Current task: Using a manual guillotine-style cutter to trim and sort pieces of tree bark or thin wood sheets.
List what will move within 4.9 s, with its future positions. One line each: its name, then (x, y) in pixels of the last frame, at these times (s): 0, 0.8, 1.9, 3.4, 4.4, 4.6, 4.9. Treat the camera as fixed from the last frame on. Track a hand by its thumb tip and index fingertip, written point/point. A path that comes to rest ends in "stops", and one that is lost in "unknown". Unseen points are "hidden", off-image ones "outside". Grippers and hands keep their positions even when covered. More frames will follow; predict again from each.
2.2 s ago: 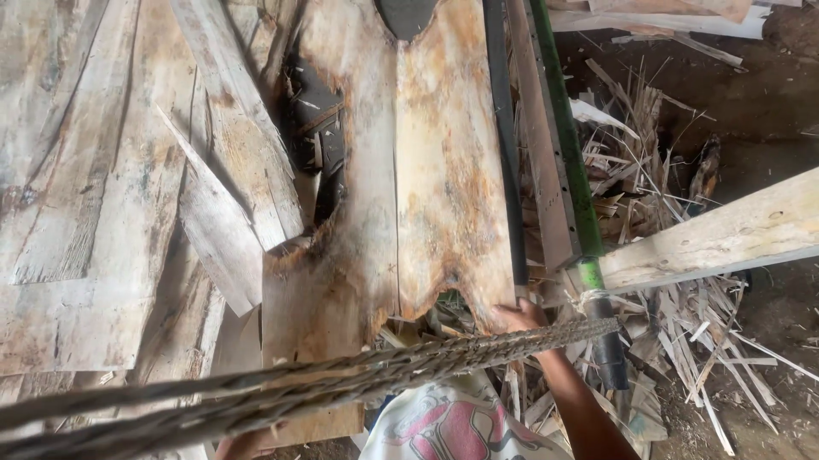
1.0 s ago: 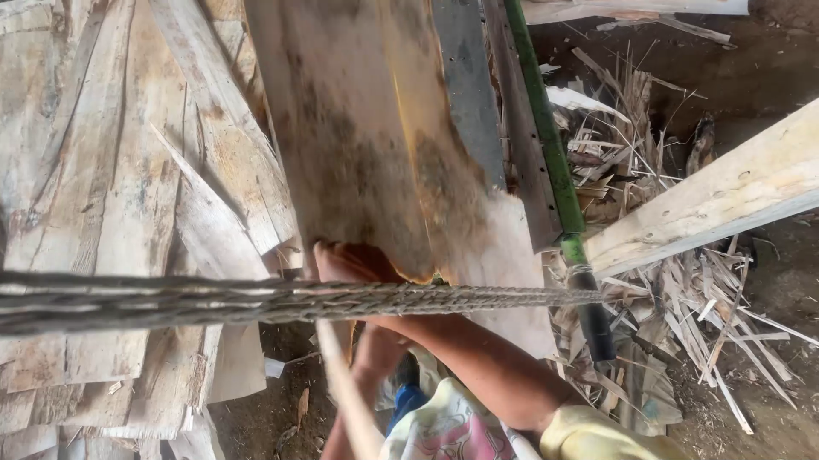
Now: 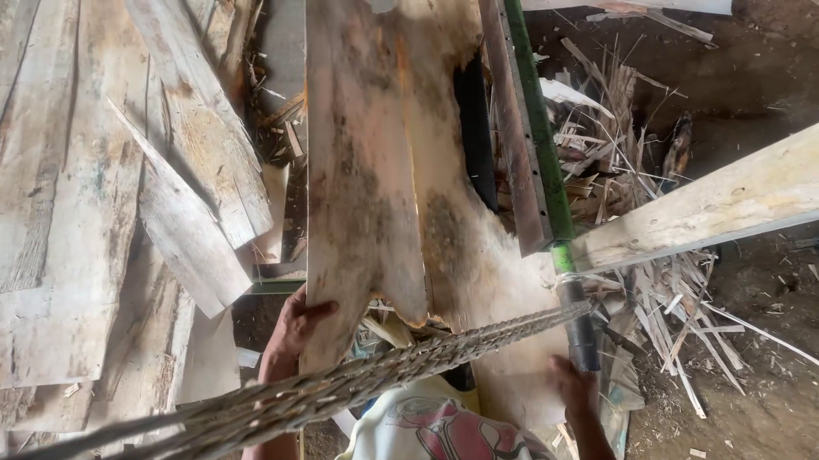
large ragged wood veneer sheet: (403, 172) (421, 159) (411, 141) (377, 129) (333, 136) (323, 133) (307, 124)
wide veneer piece with one jagged end: hidden hidden hidden (512, 299) (540, 326) (606, 280) (655, 190)
left hand: (334, 307)/(333, 281) (353, 301)/(352, 281) (347, 252)/(346, 229) (317, 224)/(317, 207) (450, 290)/(420, 251) (389, 280)/(346, 260) (259, 306)/(229, 302)
right hand: (552, 362)/(553, 361) (561, 333)/(566, 312) (560, 326)/(565, 300) (546, 318)/(555, 297) (554, 385)/(555, 369) (608, 399)/(613, 395) (665, 346)/(674, 360)

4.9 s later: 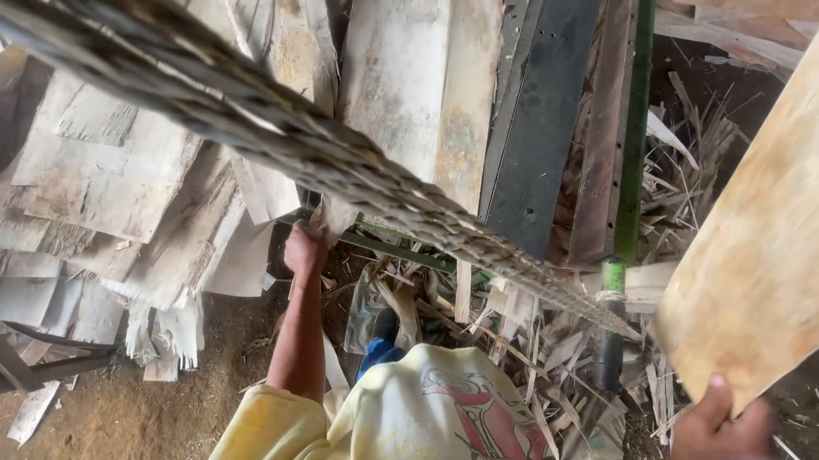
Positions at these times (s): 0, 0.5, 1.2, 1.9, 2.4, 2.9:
large ragged wood veneer sheet: (416, 83) (373, 142) (390, 99) stops
green cutter blade arm with handle: (621, 141) (621, 141) (621, 141) (665, 180) (645, 180) (650, 169)
wide veneer piece with one jagged end: (755, 243) (415, 31) (334, 101) stops
left hand: (326, 229)/(301, 217) (262, 240)/(258, 235) (496, 324)/(497, 318) (780, 448)/(767, 430) (760, 432)/(748, 419) (740, 414)/(731, 401)
right hand: (713, 392)/(718, 410) (533, 119)/(530, 72) (647, 335)/(639, 324) (612, 368)/(595, 357) (584, 355)/(575, 348) (581, 360)/(577, 347)

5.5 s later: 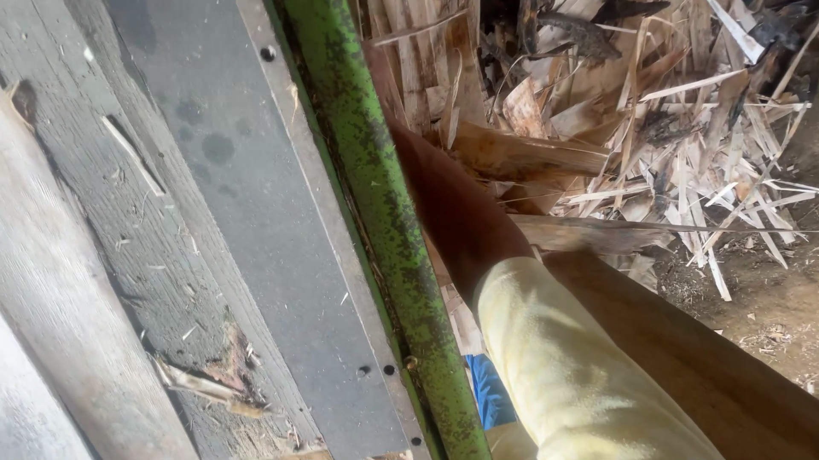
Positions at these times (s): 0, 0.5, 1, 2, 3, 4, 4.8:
green cutter blade arm with handle: hidden hidden (371, 343) outside outside (356, 402) (322, 383)
small narrow veneer piece: hidden outside outside outside (15, 307) (273, 246) (183, 300)
right hand: (415, 32)/(403, 26) outside unknown

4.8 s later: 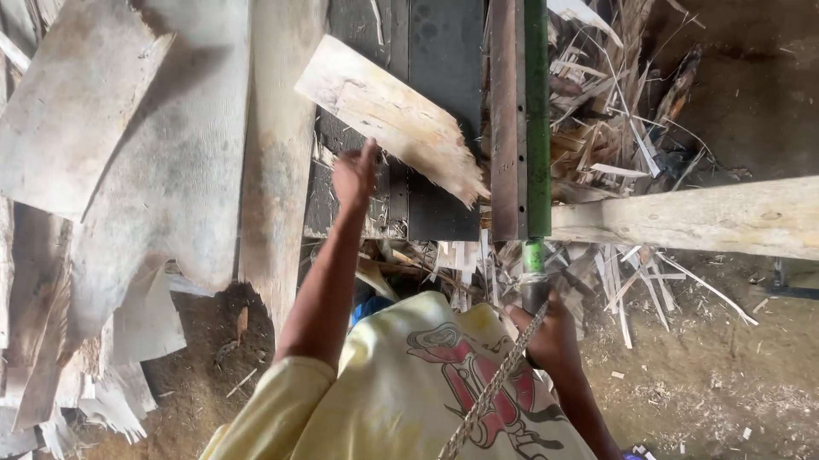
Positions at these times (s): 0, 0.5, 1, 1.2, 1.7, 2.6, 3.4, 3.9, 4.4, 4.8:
green cutter blade arm with handle: (525, 115) (522, 120) (512, 132) (544, 134) (503, 122) (499, 62) (496, 68) (460, 96) (490, 121) (505, 125)
wide veneer piece with one jagged end: (77, 115) (77, 115) (77, 115) (77, 115) (77, 115) (77, 115) (91, 91) (64, 74) (349, 162) (386, 139)
small narrow veneer piece: (390, 118) (385, 127) (397, 139) (406, 140) (390, 138) hidden hidden hidden hidden hidden
left hand: (372, 140)/(369, 161) (381, 145)/(376, 143) (407, 157)/(405, 159) (405, 156)/(405, 159) (405, 159)/(401, 161) outside (77, 190)/(74, 196) (62, 183)/(69, 176) (218, 192)/(225, 187) (298, 156)/(286, 153)
right hand: (510, 310)/(524, 294) (518, 313)/(536, 286) (501, 312)/(521, 289) (541, 325)/(555, 302) (488, 297)/(500, 287) (503, 287)/(517, 287) (500, 289)/(524, 285) (469, 302)/(501, 281) (508, 331)/(538, 296) (506, 328)/(524, 292)

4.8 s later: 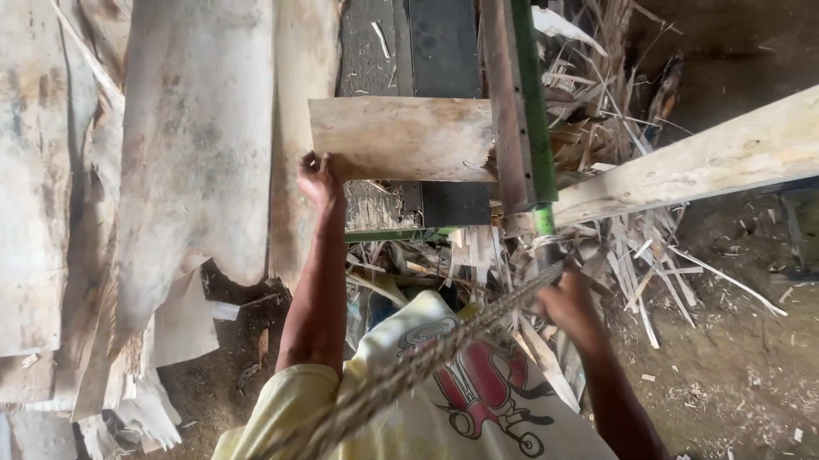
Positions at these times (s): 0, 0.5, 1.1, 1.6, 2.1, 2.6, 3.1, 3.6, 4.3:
green cutter blade arm with handle: (522, 96) (537, 73) (507, 95) (528, 99) (539, 103) (539, 103) (525, 111) (542, 106) (505, 105)
wide veneer piece with one jagged end: (403, 138) (401, 124) (388, 129) (420, 150) (436, 135) (437, 136) (447, 107) (448, 105) (387, 125)
left hand: (328, 154)/(316, 153) (324, 145)/(313, 146) (328, 157)/(314, 154) (393, 209)/(398, 213) (435, 206)/(405, 206) (402, 181)/(395, 177) (429, 162)/(423, 157) (430, 158)/(421, 151) (378, 182)/(366, 173)
right hand: (541, 284)/(552, 252) (574, 262)/(577, 244) (518, 274)/(522, 265) (530, 272)/(544, 247) (538, 275)/(554, 246) (545, 282)/(559, 248) (542, 281)/(554, 244) (553, 269)/(563, 245) (516, 271)/(526, 256)

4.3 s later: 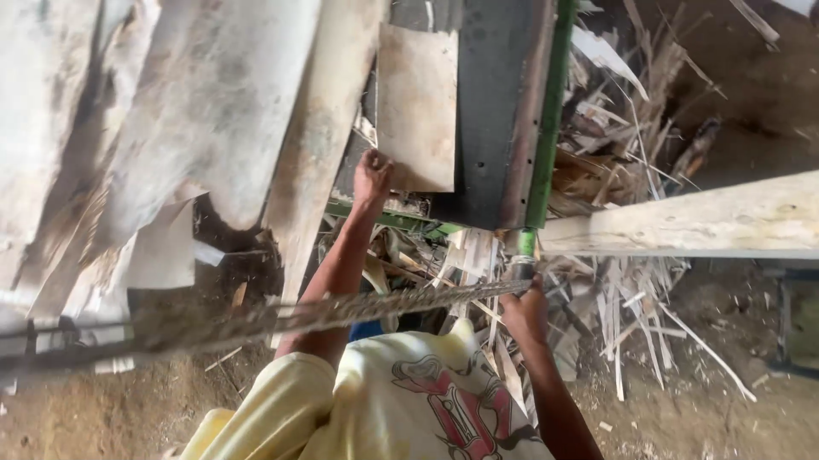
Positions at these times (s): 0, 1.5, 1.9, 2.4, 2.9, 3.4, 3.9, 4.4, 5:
large ragged wood veneer sheet: (256, 89) (256, 89) (256, 89) (258, 59) (281, 61) (331, 81) (322, 83) outside (239, 53)
left hand: (392, 162)/(383, 150) outside (120, 281)/(103, 263) (83, 269)/(41, 244) (175, 243)/(170, 230) (255, 149)/(239, 128) (241, 126)/(248, 118) (226, 67)/(240, 71) (301, 149)/(291, 148)
right hand: (505, 288)/(520, 276) outside (272, 240)/(289, 212) (284, 253)/(299, 239) (347, 213)/(377, 196) (378, 268)/(398, 252) (377, 253)/(403, 230) (358, 183)/(377, 146) (549, 292)/(524, 269)

